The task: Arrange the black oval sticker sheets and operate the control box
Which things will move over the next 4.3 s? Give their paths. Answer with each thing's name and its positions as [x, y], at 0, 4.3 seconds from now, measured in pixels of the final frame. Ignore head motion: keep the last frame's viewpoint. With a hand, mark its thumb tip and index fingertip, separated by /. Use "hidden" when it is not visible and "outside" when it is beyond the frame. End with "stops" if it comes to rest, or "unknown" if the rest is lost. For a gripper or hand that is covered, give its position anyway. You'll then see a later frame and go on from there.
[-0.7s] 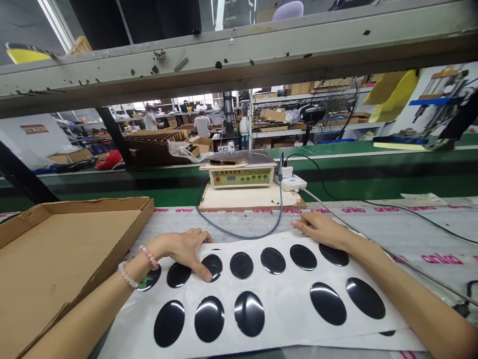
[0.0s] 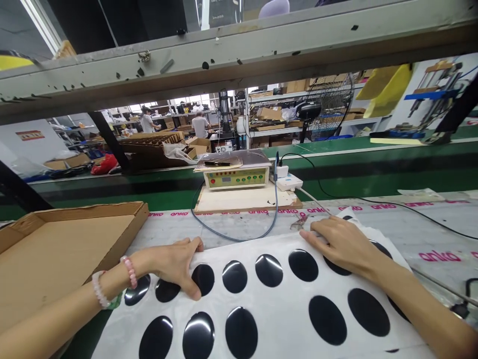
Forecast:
stack of black oval sticker sheets: [261, 304] [253, 268]
black cable with plug: [415, 211] outside
right hand: [302, 232]/[316, 242] [455, 272]/outside

